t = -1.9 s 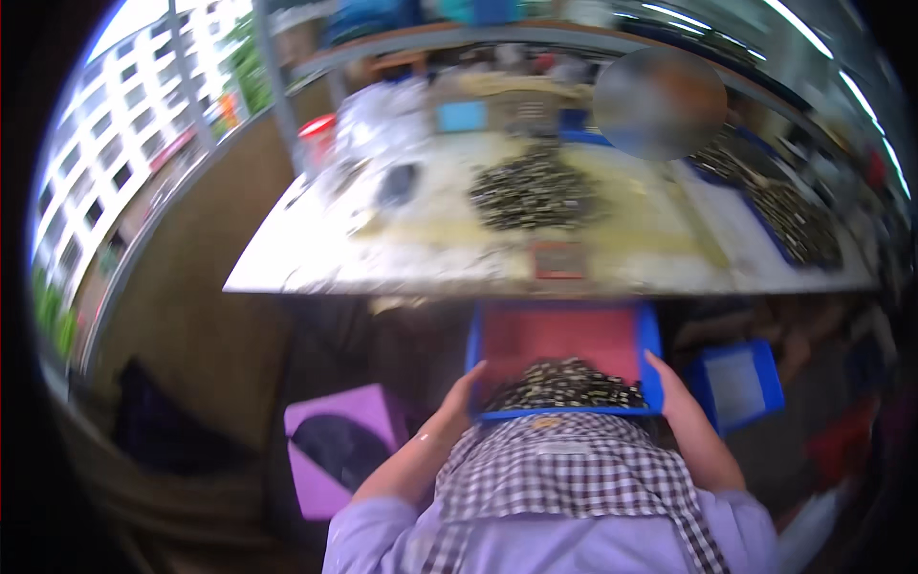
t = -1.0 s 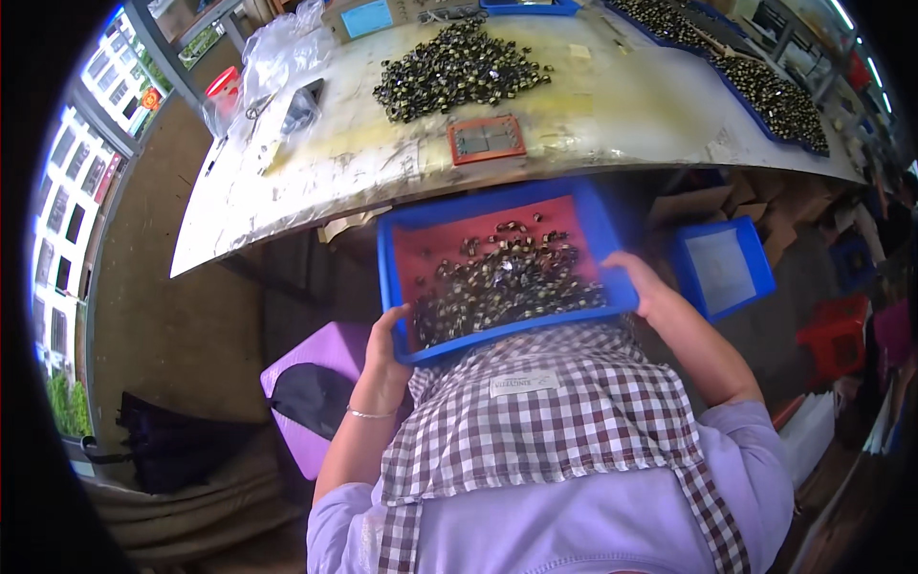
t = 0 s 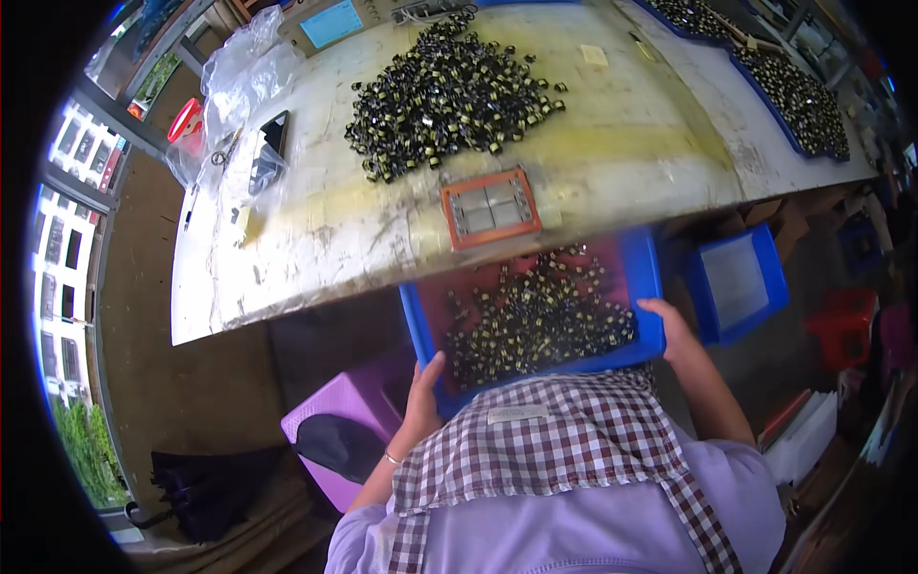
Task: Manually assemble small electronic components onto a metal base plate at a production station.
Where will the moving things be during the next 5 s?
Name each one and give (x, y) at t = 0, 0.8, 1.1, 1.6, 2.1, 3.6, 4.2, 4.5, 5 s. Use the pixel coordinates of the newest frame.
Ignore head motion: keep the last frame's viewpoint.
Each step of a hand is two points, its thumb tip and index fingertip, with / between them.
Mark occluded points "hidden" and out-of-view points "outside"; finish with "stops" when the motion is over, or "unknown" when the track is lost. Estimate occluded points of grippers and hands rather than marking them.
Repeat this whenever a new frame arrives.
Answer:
small black and yellow component: hidden hidden hidden (498, 149) (491, 201) hidden hidden hidden hidden
small black and yellow component: hidden hidden hidden hidden (458, 194) (494, 217) (494, 217) (494, 217) hidden
small black and yellow component: hidden hidden hidden hidden hidden (520, 170) (492, 205) (489, 212) (489, 218)
small black and yellow component: hidden hidden hidden hidden hidden hidden (459, 191) (465, 198) (479, 201)
left hand: (435, 354)/(442, 350) (482, 164)/(414, 101) (487, 173)/(429, 99) (455, 191)/(443, 193) (460, 212)/(456, 189) (484, 200)/(481, 179) (459, 199)/(457, 188) (463, 204)/(456, 190) (470, 213)/(469, 195)
right hand: (639, 302)/(623, 298) (474, 83)/(480, 68) (430, 74)/(427, 57) (507, 158)/(505, 137) (504, 201)/(492, 186) (515, 180)/(506, 161) (502, 210)/(494, 200) stops

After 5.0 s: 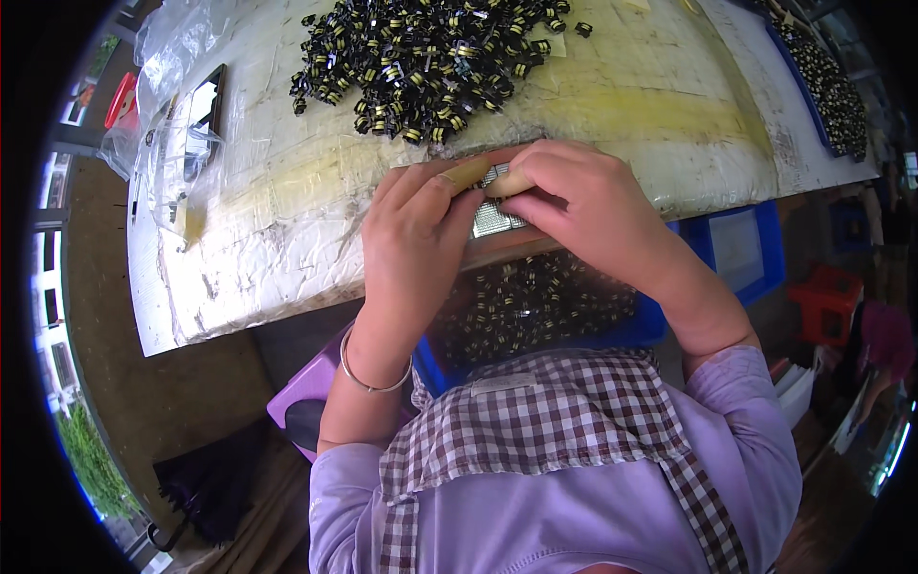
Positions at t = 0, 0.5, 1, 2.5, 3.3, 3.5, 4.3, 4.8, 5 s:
small black and yellow component: hidden hidden hidden (535, 137) (504, 193) (502, 192) hidden hidden hidden
small black and yellow component: hidden hidden hidden hidden (440, 149) (446, 163) (498, 203) (531, 229) hidden
small black and yellow component: hidden hidden hidden hidden hidden hidden (513, 96) (510, 179) (501, 188)
left hand: (472, 194)/(471, 172) (469, 193)/(473, 161) (480, 197)/(484, 166) (507, 199)/(505, 180) (445, 156)/(440, 135) (453, 168)/(445, 150) (501, 203)/(501, 183) (473, 184)/(470, 172) (424, 142)/(411, 134)
right hand: (514, 201)/(506, 189) (512, 196)/(504, 183) (516, 195)/(513, 182) (540, 153)/(525, 122) (518, 193)/(509, 182) (517, 197)/(508, 186) (512, 108)/(499, 78) (521, 179)/(515, 159) (515, 190)/(508, 176)

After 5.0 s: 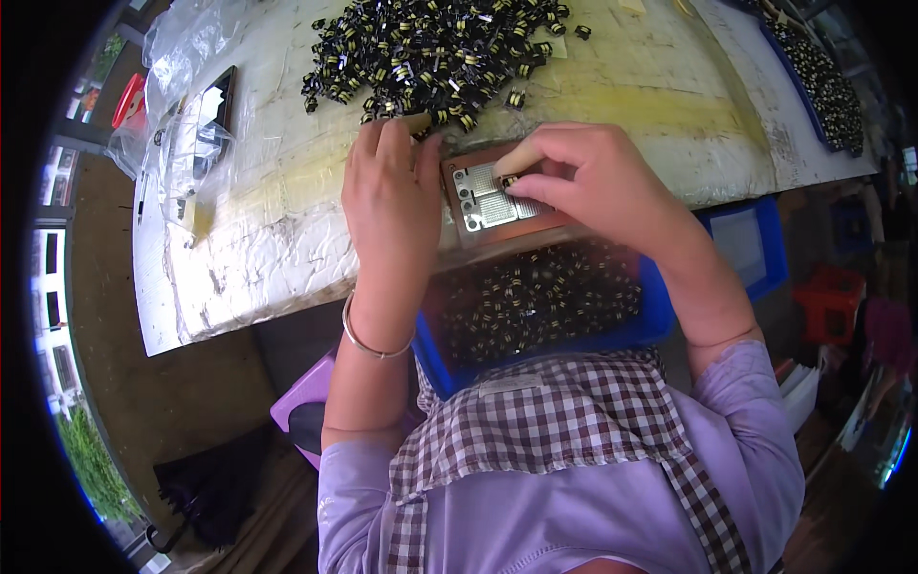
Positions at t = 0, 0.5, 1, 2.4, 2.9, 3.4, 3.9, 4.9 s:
small black and yellow component: (515, 99) (515, 99) (515, 99) (515, 99) (515, 99) (521, 108) (538, 138) (521, 243)
small black and yellow component: hidden hidden hidden (399, 137) (399, 137) (399, 137) (399, 137) (435, 170)
left hand: (435, 139)/(422, 131) (456, 151)/(450, 127) (455, 154)/(454, 127) (442, 156)/(442, 146) (474, 175)/(466, 144) (511, 192)/(515, 171) (513, 189)/(513, 169) (442, 178)/(429, 159)
right hand: (523, 184)/(516, 171) (525, 188)/(515, 174) (525, 194)/(517, 181) (532, 181)/(518, 161) (521, 189)/(517, 177) (523, 117)/(518, 91) (538, 151)/(519, 122) (490, 167)/(498, 153)

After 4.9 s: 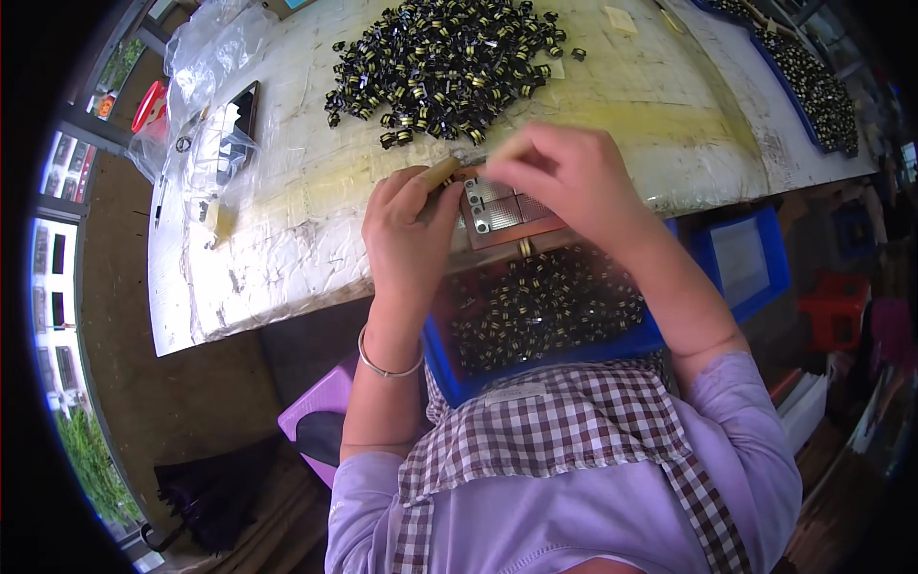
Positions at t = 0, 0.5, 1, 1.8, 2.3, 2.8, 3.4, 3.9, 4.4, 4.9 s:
small black and yellow component: hidden (508, 119) (507, 126) (511, 166) (514, 193) hidden hidden hidden hidden hidden
small black and yellow component: hidden hidden hidden (523, 118) (523, 118) (521, 122) (531, 124) (539, 163) (517, 192) (530, 225)
left hand: (454, 191)/(443, 173) (515, 201)/(519, 181) (513, 201)/(513, 187) (412, 149)/(417, 129) (383, 156)/(386, 139) (516, 201)/(518, 183) (517, 198)/(518, 182) (520, 196)/(508, 195) (435, 147)/(423, 139) (419, 154)/(413, 140)
right hand: (498, 179)/(504, 166) (532, 139)/(522, 115) (510, 135)/(515, 113) (536, 177)/(525, 160) (523, 198)/(522, 185) (521, 147)/(520, 128) (535, 136)/(529, 113) (542, 174)/(535, 151) (529, 194)/(523, 177) (526, 166)/(524, 151)

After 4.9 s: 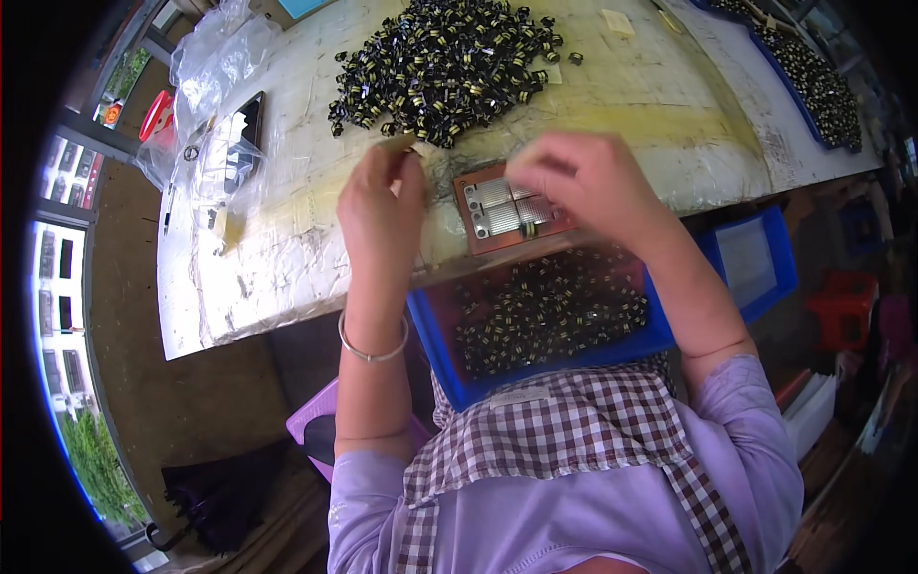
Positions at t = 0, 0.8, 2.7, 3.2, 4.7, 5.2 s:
small black and yellow component: hidden (529, 150) (515, 196) (506, 201) hidden hidden
small black and yellow component: hidden hidden hidden hidden (531, 174) (513, 195)
left hand: (418, 162)/(412, 148) (512, 210)/(514, 193) (440, 156)/(429, 146) (443, 160)/(430, 154) (521, 204)/(512, 196) (468, 150)/(470, 125)
right hand: (524, 171)/(522, 156) (525, 156)/(529, 136) (523, 204)/(516, 188) (519, 202)/(515, 187) (538, 178)/(530, 158) (522, 200)/(519, 187)

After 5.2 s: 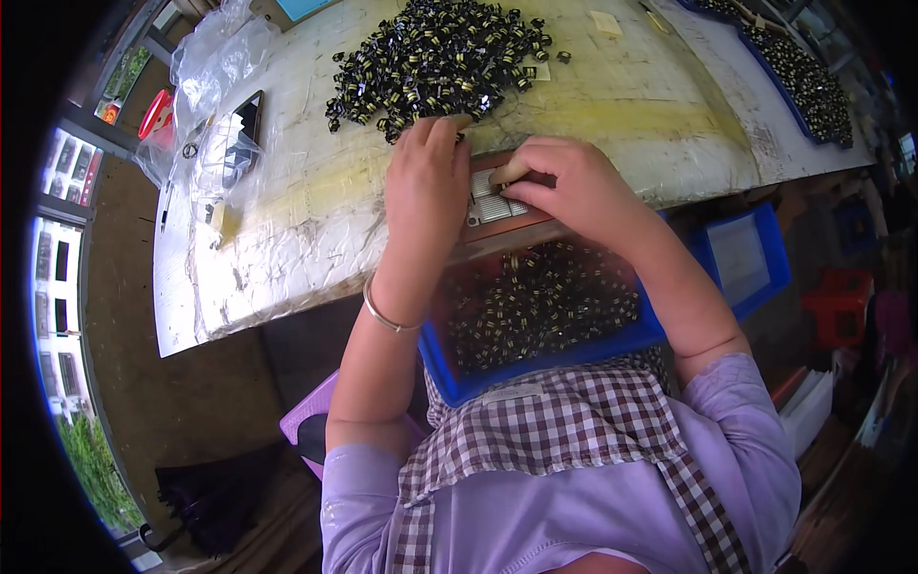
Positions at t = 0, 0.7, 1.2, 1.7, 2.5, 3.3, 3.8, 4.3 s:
small black and yellow component: hidden hidden hidden (523, 82) (513, 161) (514, 159) (506, 185) (504, 193)
small black and yellow component: hidden hidden (436, 134) (436, 134) (436, 134) (436, 134) (435, 132) (470, 172)
left hand: (461, 145)/(462, 121) (478, 176)/(475, 156) (478, 179)/(476, 154) (500, 199)/(498, 178) (508, 193)/(505, 176) (508, 191)/(510, 173) (441, 146)/(437, 126) (471, 180)/(466, 165)
right hand: (512, 191)/(509, 179) (516, 190)/(509, 178) (515, 192)/(513, 177) (524, 91)/(519, 74) (522, 166)/(511, 147) (524, 164)/(515, 148) (517, 192)/(507, 179) (517, 198)/(508, 185)

